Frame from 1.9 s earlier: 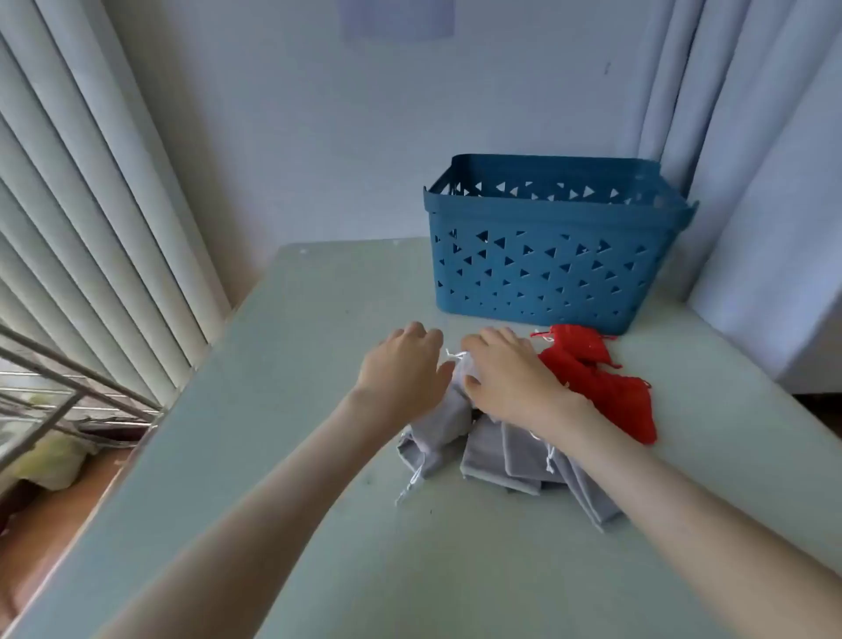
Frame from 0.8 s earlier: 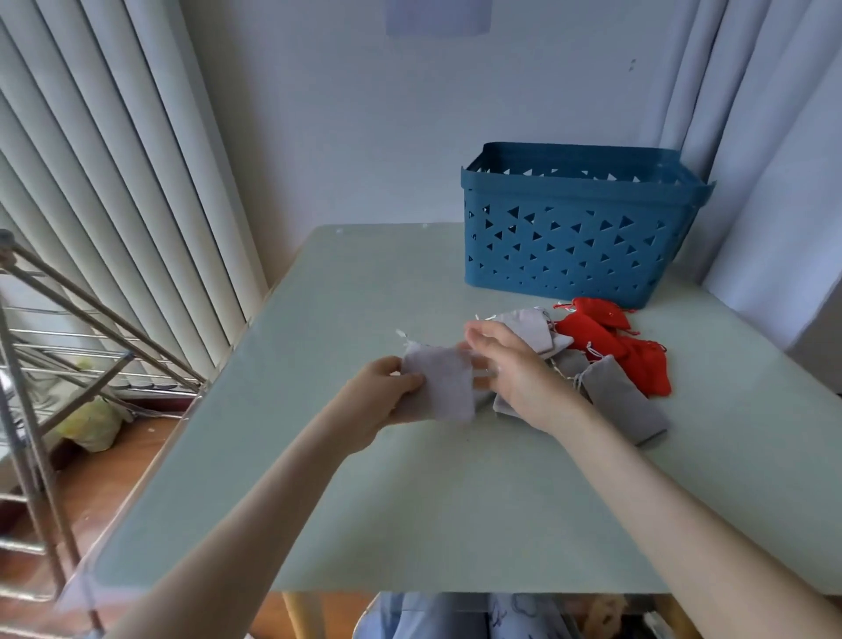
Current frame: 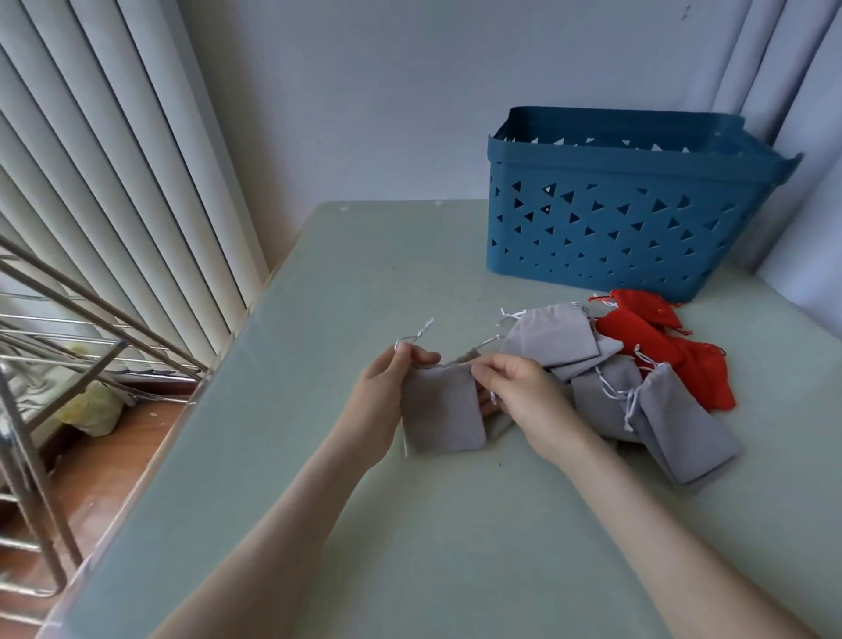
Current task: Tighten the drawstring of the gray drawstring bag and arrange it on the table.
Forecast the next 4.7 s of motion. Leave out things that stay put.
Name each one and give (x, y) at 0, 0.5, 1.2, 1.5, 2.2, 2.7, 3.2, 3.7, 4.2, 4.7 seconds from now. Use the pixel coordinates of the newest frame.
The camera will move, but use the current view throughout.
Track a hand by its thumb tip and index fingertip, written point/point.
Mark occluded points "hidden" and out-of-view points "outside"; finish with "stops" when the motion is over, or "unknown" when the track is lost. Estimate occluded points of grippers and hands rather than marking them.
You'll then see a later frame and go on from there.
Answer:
gray drawstring bag: (442, 408) (466, 409) (433, 408) (436, 408) (497, 499) (478, 479) (475, 476) (478, 452) (443, 469) (428, 382)
left hand: (406, 341)/(431, 363) (395, 337)/(409, 352) (363, 345)/(369, 351) (360, 329)/(405, 348) (474, 423)/(494, 437) (448, 368)/(466, 404) (430, 353)/(454, 383) (437, 373)/(440, 367) (427, 373)/(442, 371) (375, 331)/(388, 351)
right hand: (471, 368)/(460, 373) (494, 360)/(488, 373) (501, 366)/(494, 375) (499, 350)/(486, 341) (455, 378)/(448, 373) (461, 376)/(453, 365) (455, 400)/(442, 368) (464, 378)/(456, 362) (454, 373)/(442, 384) (520, 344)/(512, 359)

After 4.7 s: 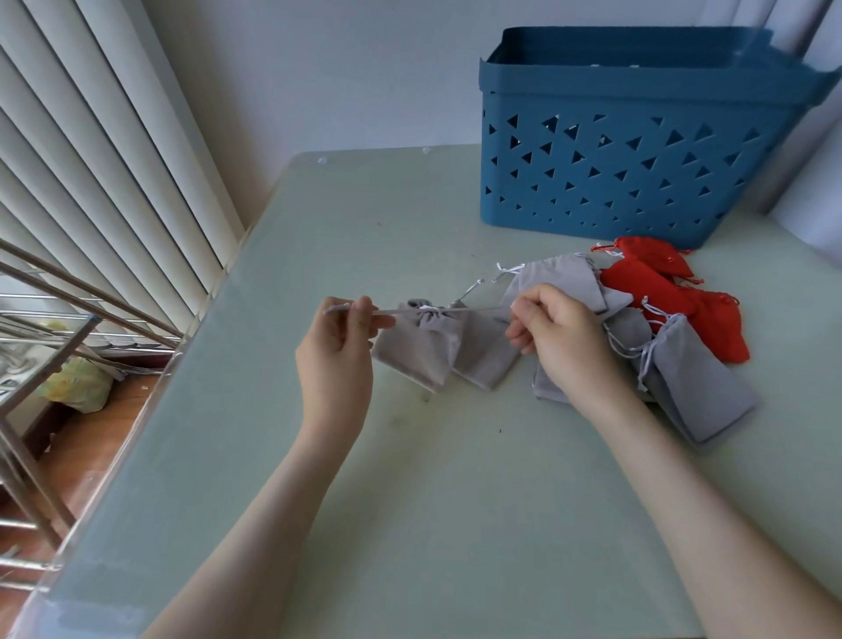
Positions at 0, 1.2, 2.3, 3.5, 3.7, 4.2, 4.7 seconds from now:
gray drawstring bag: (420, 347) (473, 427) (460, 439) (492, 444) (496, 448) (482, 459) (469, 435)
left hand: (357, 293)/(374, 316) (439, 339)/(430, 344) (460, 369)/(450, 385) (462, 373)/(466, 389) (468, 375)/(484, 391) (477, 383)/(489, 401) (464, 357)/(475, 374)
right hand: (520, 301)/(512, 318) (446, 359)/(448, 362) (452, 358)/(449, 357) (449, 356)/(438, 352) (450, 356)/(451, 359) (445, 357)/(448, 365) (450, 354)/(438, 343)

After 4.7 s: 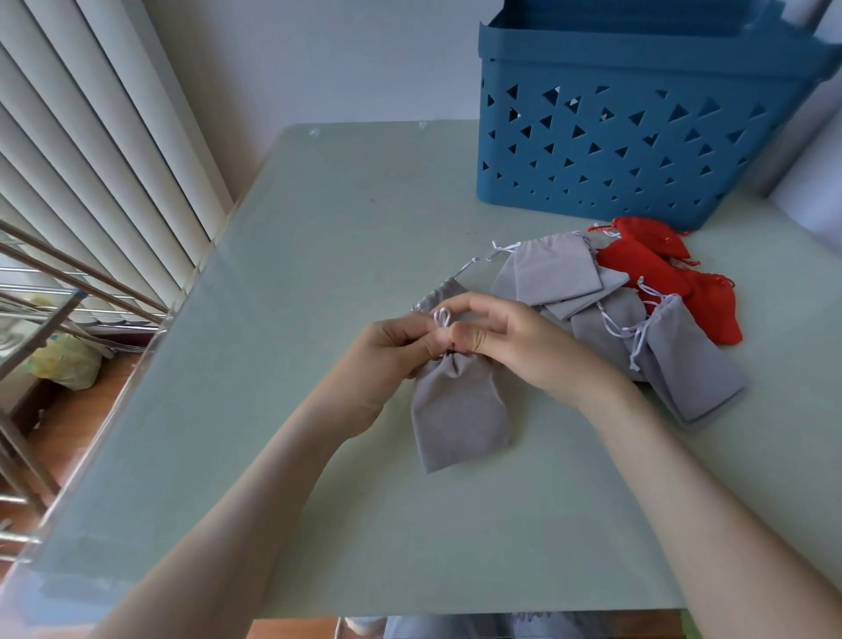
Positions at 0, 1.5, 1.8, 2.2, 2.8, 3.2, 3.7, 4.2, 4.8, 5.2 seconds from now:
gray drawstring bag: (459, 411) (426, 379) (436, 387) (441, 387) (426, 387) (437, 370) (451, 392) (418, 403) (437, 406) (435, 400)
left hand: (456, 333)/(467, 351) (426, 314)/(437, 336) (429, 323)/(442, 346) (432, 315)/(435, 342) (434, 317)/(443, 329) (430, 301)/(441, 315) (440, 333)/(446, 339) (432, 335)/(429, 344) (429, 355)/(426, 359) (417, 346)/(421, 347)
right hand: (442, 330)/(430, 319) (442, 321)/(426, 323) (440, 329)/(429, 313) (436, 326)/(435, 320) (428, 332)/(420, 338) (427, 317)/(422, 322) (440, 329)/(426, 343) (432, 347)/(430, 353) (433, 347)/(431, 361) (435, 339)/(434, 354)

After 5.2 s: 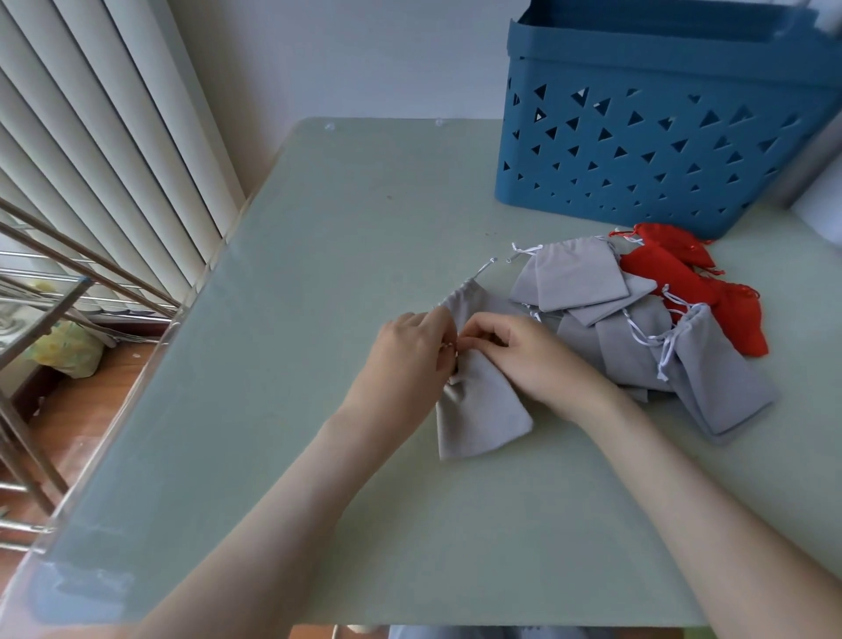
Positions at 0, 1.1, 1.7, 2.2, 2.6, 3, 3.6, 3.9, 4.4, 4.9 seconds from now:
gray drawstring bag: (479, 407) (473, 389) (475, 362) (520, 352) (471, 347) (393, 316) (389, 324) stops
gray drawstring bag: (476, 306) (476, 306) (476, 306) (476, 306) (476, 306) (478, 315) (477, 308) (474, 310) (461, 337) (449, 346)
left hand: (439, 347)/(443, 348) (447, 315)/(448, 324) (427, 312)/(430, 321) (453, 319)/(455, 302) (441, 315)/(439, 317) (358, 297)/(341, 278) (398, 315)/(427, 314) (395, 274)/(425, 328) (406, 285)/(433, 300) (379, 265)/(408, 285)
right hand: (456, 341)/(455, 357) (461, 320)/(454, 330) (469, 308)/(476, 314) (482, 293)/(485, 302) (477, 301)/(477, 304) (464, 338)/(470, 325) (493, 282)/(498, 291) (497, 295)/(493, 283) (485, 298)/(461, 292) (507, 288)/(488, 295)

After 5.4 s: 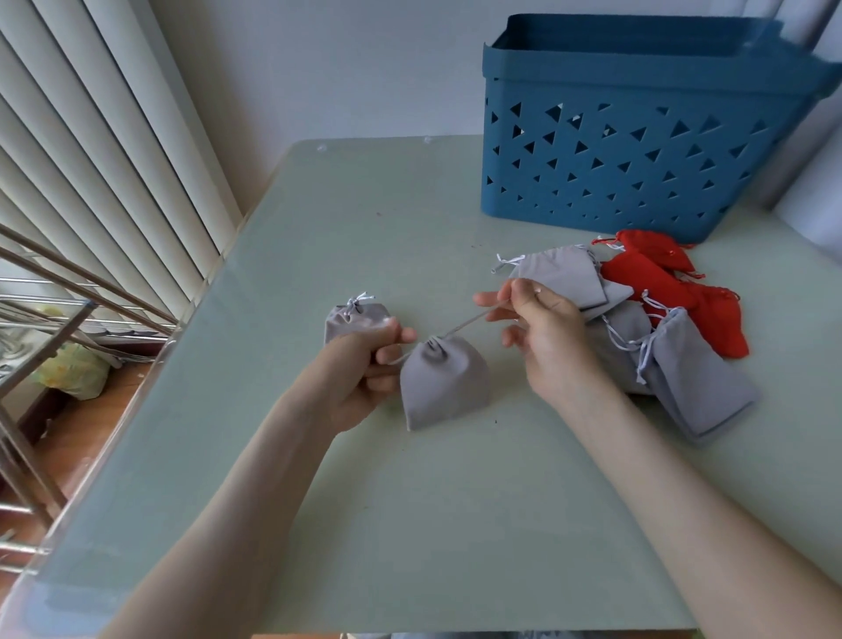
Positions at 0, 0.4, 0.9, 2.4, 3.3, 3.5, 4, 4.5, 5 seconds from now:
gray drawstring bag: (443, 382) (456, 445) (458, 445) (459, 410) (475, 426) (470, 429) (465, 391) (458, 375) (483, 410)
left hand: (396, 321)/(408, 335) (453, 371)/(472, 389) (475, 363)/(482, 397) (434, 332)/(440, 348) (439, 342)/(429, 334) (442, 341)/(431, 335) (405, 344)/(431, 312) (383, 329)/(393, 349) (427, 323)/(430, 340)
right hand: (511, 284)/(503, 296) (444, 317)/(459, 325) (431, 346)/(447, 345) (450, 347)/(436, 329) (441, 338)/(422, 339) (439, 341)/(421, 344) (459, 319)/(462, 324) (497, 318)/(493, 326) (433, 345)/(425, 348)

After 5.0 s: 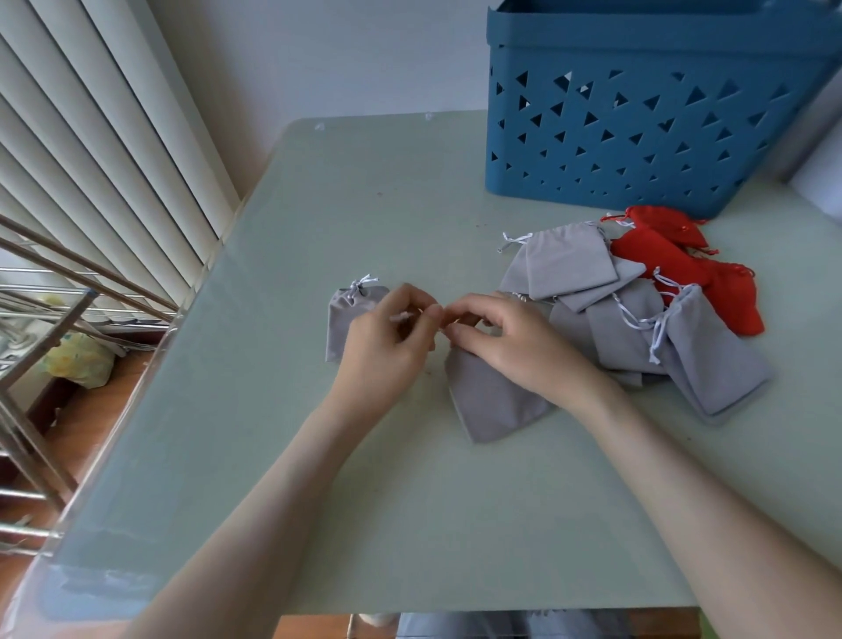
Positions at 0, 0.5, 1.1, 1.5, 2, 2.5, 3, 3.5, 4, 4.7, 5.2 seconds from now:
gray drawstring bag: (492, 393) (492, 399) (477, 395) (491, 398) (460, 377) (448, 378) (462, 392) (464, 392) (487, 398) (471, 389) (448, 388)
left hand: (433, 305)/(436, 323) (426, 300)/(429, 304) (451, 315)/(452, 332) (473, 331)/(461, 346) (451, 307)/(459, 319) (439, 304)/(449, 315) (450, 318)/(444, 315) (444, 319)/(456, 328) (462, 329)/(462, 336) (448, 317)/(457, 325) (448, 305)/(456, 319)
right hand: (440, 327)/(431, 331) (448, 313)/(443, 321) (450, 312)/(441, 305) (445, 317)/(449, 320) (441, 314)/(434, 337) (461, 322)/(472, 344) (468, 299)/(489, 329) (458, 330)/(445, 326) (452, 327)/(449, 317) (446, 319)/(457, 308) (451, 325)/(443, 327)

